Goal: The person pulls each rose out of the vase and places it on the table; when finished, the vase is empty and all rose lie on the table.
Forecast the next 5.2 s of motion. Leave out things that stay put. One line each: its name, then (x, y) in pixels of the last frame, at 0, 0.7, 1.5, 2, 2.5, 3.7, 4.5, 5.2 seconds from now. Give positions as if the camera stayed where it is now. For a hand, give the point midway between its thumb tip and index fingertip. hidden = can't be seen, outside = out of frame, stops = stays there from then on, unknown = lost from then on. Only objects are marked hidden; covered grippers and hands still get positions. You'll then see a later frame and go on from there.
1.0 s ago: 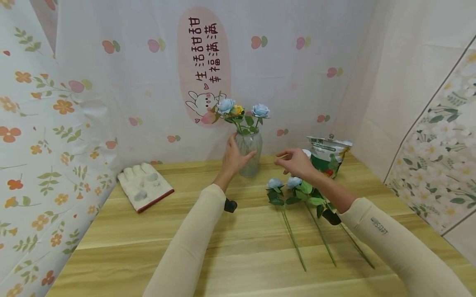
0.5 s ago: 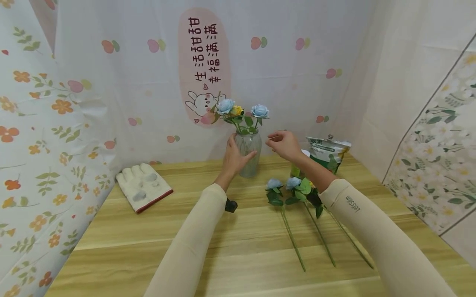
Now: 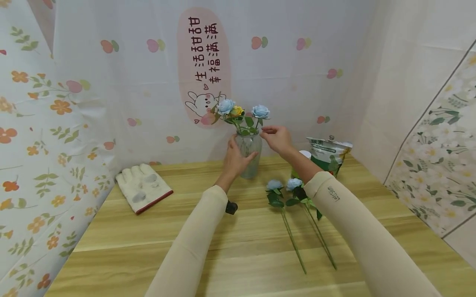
light blue rose: (257, 125) (256, 123) (258, 125) (262, 121) (261, 119) (269, 90) (263, 87) (250, 99)
right hand: (264, 131) (260, 126) (258, 129) (263, 123) (262, 123) (268, 91) (261, 93) (253, 113)

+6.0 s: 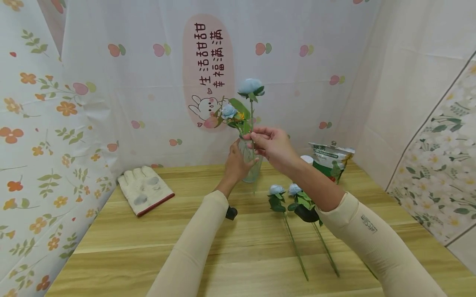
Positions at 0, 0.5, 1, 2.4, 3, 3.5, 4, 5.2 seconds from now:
light blue rose: (251, 122) (263, 128) (263, 150) (268, 210) (263, 220) stops
right hand: (253, 132) (260, 147) (266, 166) (272, 218) (268, 226) (266, 226) (279, 218) (262, 154)

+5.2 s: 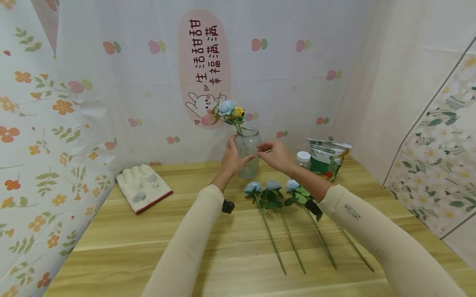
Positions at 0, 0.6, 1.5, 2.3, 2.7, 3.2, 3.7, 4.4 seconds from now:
light blue rose: (234, 120) (234, 120) (237, 121) (238, 123) (241, 112) (250, 111) (254, 108) (260, 117)
right hand: (259, 151) (248, 136) (241, 135) (245, 130) (246, 123) (251, 118) (253, 110) (262, 128)

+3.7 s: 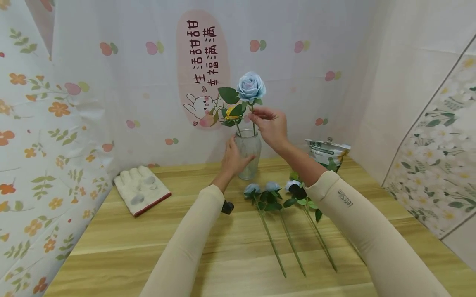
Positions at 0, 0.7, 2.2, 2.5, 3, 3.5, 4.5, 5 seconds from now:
light blue rose: (252, 110) (258, 119) (254, 208) (247, 215) (242, 219) stops
right hand: (251, 112) (260, 130) (255, 215) (248, 219) (243, 222) (245, 221) (253, 187) (251, 146)

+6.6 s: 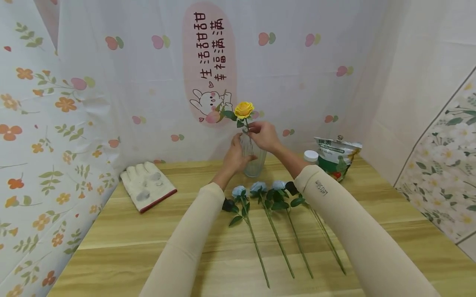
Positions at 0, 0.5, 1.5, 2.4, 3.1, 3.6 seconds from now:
yellow rose: (247, 125) (251, 127) (248, 124) (264, 115) (244, 180) (231, 207)
left hand: (251, 144) (252, 143) (252, 144) (249, 144) (239, 152) (217, 156)
right hand: (250, 130) (253, 130) (251, 121) (261, 125) (245, 187) (232, 208)

